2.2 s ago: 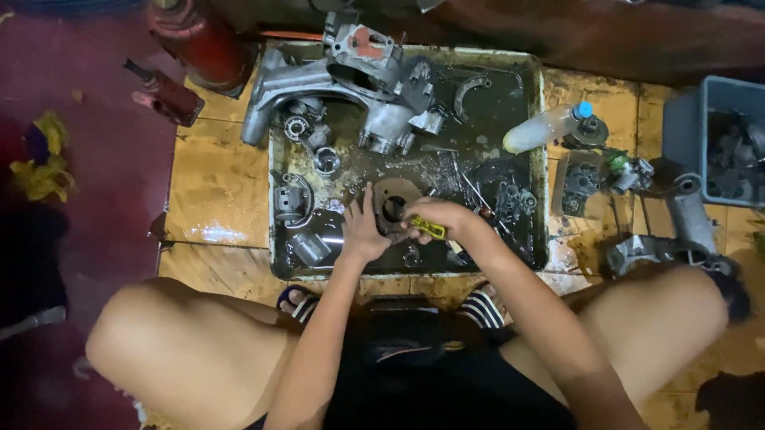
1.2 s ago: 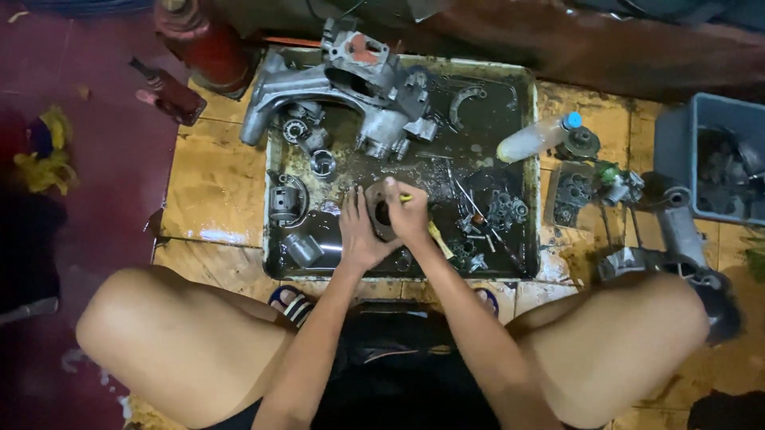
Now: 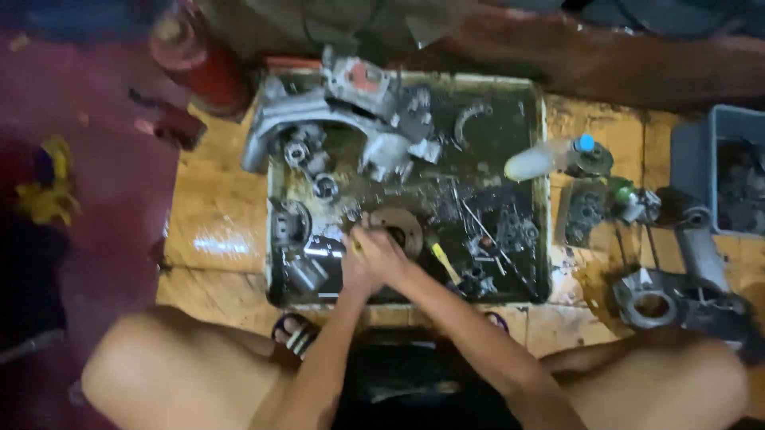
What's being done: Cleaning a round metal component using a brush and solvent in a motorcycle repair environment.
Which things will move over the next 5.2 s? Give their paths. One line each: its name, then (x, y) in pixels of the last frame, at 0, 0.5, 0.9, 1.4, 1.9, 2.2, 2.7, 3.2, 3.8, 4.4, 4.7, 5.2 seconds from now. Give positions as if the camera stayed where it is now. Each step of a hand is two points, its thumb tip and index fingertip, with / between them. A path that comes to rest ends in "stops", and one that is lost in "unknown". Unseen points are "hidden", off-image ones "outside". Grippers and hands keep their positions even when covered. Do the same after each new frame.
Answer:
round rusty metal cylinder with central bore: (394, 235) (391, 235) (383, 234) (386, 232) (386, 231) (390, 232) (384, 227) (389, 223) (389, 226) (391, 229) (386, 219) (393, 214)
yellow utility knife: (361, 246) (374, 253) (356, 243) (361, 241) (356, 240) (374, 251) (375, 254) (389, 238) (373, 261) (389, 232) (397, 215) (374, 235)
left hand: (390, 265)/(366, 228) (382, 258)/(362, 215) (374, 258)/(356, 221) (373, 251)/(358, 213) (375, 253)/(358, 214) (384, 258)/(361, 209) (383, 259)/(355, 209) (387, 263)/(371, 197) (369, 247)/(379, 198) (377, 262)/(382, 194) (383, 249)/(361, 184) (383, 242)/(363, 191)
right hand: (360, 227)/(361, 216) (359, 248)/(363, 245) (357, 237)/(364, 243) (371, 235)/(370, 235) (365, 241)/(368, 239) (358, 246)/(363, 246) (364, 246)/(365, 241) (377, 233)/(378, 228) (355, 258)/(369, 264) (376, 223)/(377, 228) (380, 207)/(389, 226) (362, 232)/(373, 241)

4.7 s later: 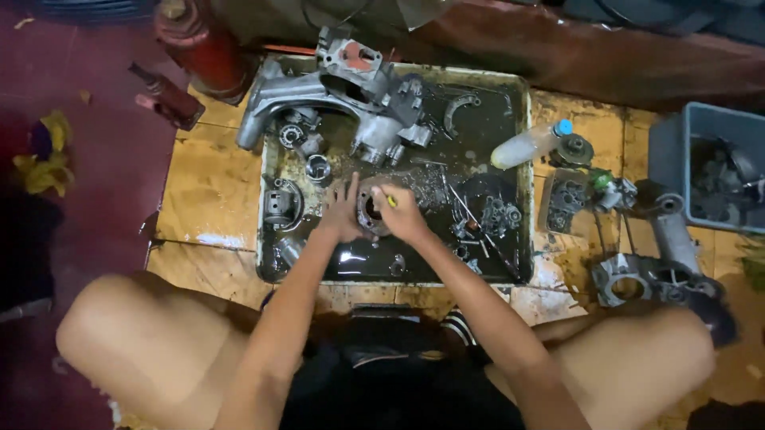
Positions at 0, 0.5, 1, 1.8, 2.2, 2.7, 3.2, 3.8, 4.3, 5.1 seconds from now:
yellow utility knife: (390, 202) (366, 221) (350, 231) (365, 217) (356, 219) (335, 236) (353, 233) (383, 218) (376, 226) (383, 225)
left hand: (375, 237)/(355, 172) (375, 232)/(357, 180) (367, 211)/(348, 186) (375, 237)/(357, 182) (367, 223)/(355, 182) (341, 217)/(348, 195) (368, 225)/(360, 185) (386, 235)/(370, 187) (375, 235)/(375, 183) (386, 223)/(366, 183)
right hand: (373, 193)/(382, 212) (355, 217)/(366, 226) (357, 198)/(367, 211) (355, 197)/(360, 216) (348, 202)/(351, 223) (340, 225)/(347, 227) (337, 223)/(350, 238) (370, 210)/(372, 220) (361, 217)/(373, 229) (367, 219)/(374, 228)

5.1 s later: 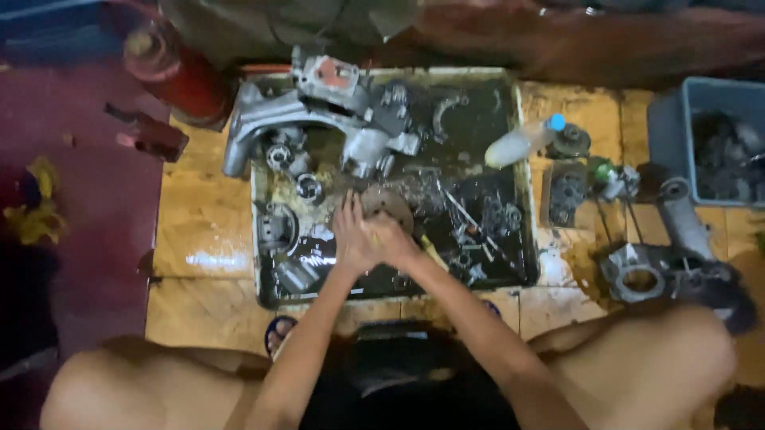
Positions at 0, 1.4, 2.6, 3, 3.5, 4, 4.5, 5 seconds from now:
round rusty metal cylinder with central bore: (384, 215) (382, 217) (375, 215) (389, 224) (392, 224) (394, 232) (387, 237) (389, 230)
yellow utility knife: (377, 235) hidden (460, 164) (427, 201) (359, 254) (363, 268) (360, 266) (363, 258)
left hand: (381, 231)/(358, 193) (384, 252)/(360, 209) (409, 228)/(346, 196) (404, 257)/(356, 194) (363, 220)/(352, 203) (404, 262)/(366, 215) (383, 248)/(354, 212) (379, 244)/(359, 211)
right hand: (360, 231)/(368, 239) (344, 239)/(355, 244) (451, 136)/(434, 177) (412, 180)/(415, 216) (360, 239)/(370, 251) (360, 241)/(366, 248) (345, 256)/(355, 265) (353, 263)/(352, 255)

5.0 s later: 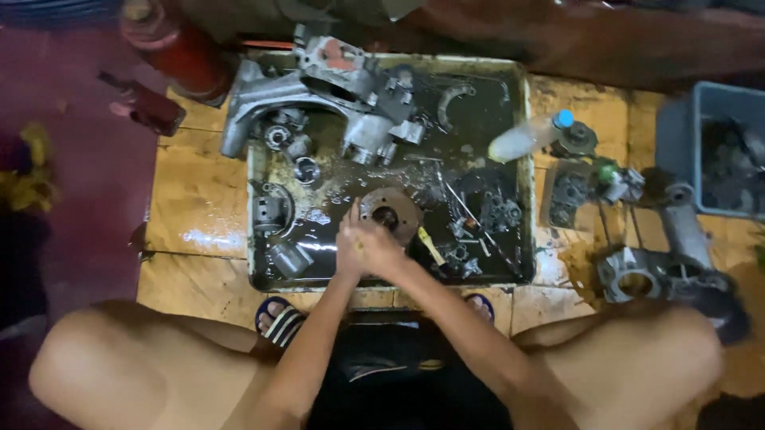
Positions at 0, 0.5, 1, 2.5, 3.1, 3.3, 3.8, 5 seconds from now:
yellow utility knife: (360, 244) (365, 243) (372, 239) (373, 230) (367, 197) (385, 185) (388, 194) (389, 200)
left hand: (376, 231)/(357, 197) (381, 238)/(355, 197) (388, 246)/(356, 199) (384, 245)/(365, 189) (392, 244)/(355, 198) (402, 243)/(358, 192) stops
right hand: (349, 248)/(349, 241) (357, 242)/(357, 240) (354, 237)/(366, 240) (349, 231)/(363, 229) (362, 182)/(359, 206) (373, 189)/(397, 167) (380, 195)/(378, 203) (381, 195)/(381, 188)

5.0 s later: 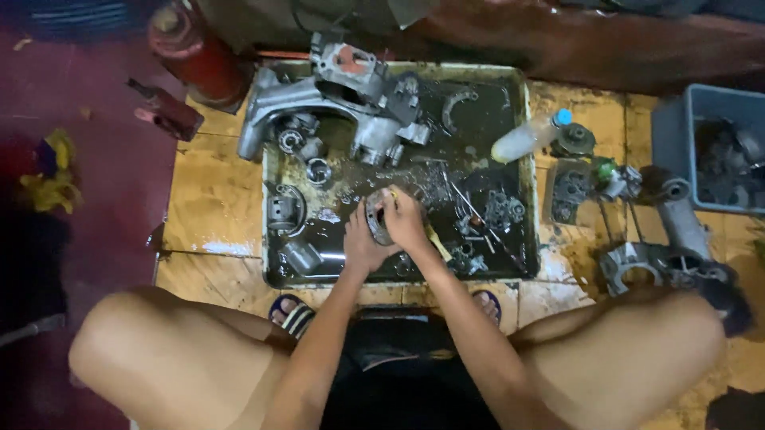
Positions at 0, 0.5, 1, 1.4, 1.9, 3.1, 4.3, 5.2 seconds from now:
yellow utility knife: (393, 201) (400, 199) (399, 207) (400, 209) (397, 208) (412, 202) (406, 235) (390, 252)
left hand: (404, 247)/(362, 201) (402, 247)/(362, 201) (400, 246)/(362, 200) (405, 248)/(361, 201) (403, 247)/(359, 201) (406, 247)/(362, 200) (358, 262)/(349, 224) (367, 278)/(363, 237)
right hand: (386, 195)/(385, 189) (398, 189)/(390, 187) (397, 191)/(378, 203) (417, 189)/(401, 190) (413, 190)/(394, 194) (429, 183)/(416, 186) (401, 241)/(399, 232) (396, 257)/(386, 247)

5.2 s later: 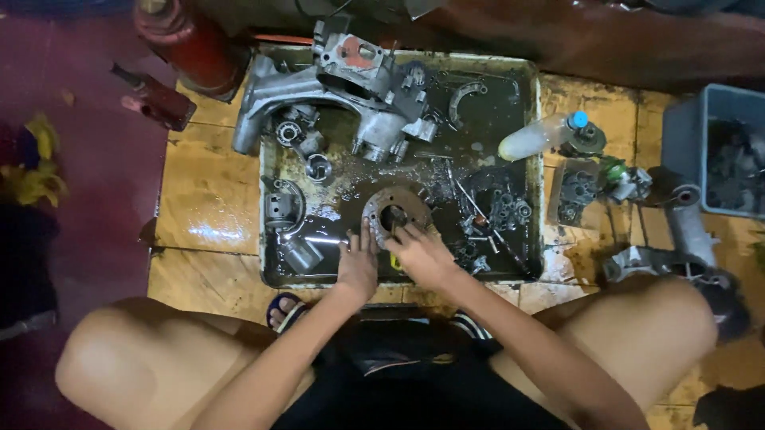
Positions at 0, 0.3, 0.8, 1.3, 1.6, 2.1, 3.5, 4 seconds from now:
yellow utility knife: (396, 248) (397, 249) (402, 235) (425, 220) (427, 228) (462, 219) stops
small paintbrush with pale yellow handle: (452, 244) (452, 244) (452, 244) (452, 244) (452, 244) (452, 244) (437, 237) (437, 239)
left hand: (372, 275)/(369, 233) (373, 277)/(370, 232) (378, 281)/(371, 235) (381, 281)/(371, 232) (381, 280)/(369, 230) (380, 280)/(366, 230) (384, 257)/(379, 213) (386, 254)/(375, 212)
right hand: (403, 255)/(394, 246) (402, 249)/(394, 244) (397, 235)/(396, 230) (429, 222)/(429, 220) (457, 252)/(452, 239) (465, 242)/(465, 224) (442, 252)/(445, 243) (446, 245)/(445, 236)

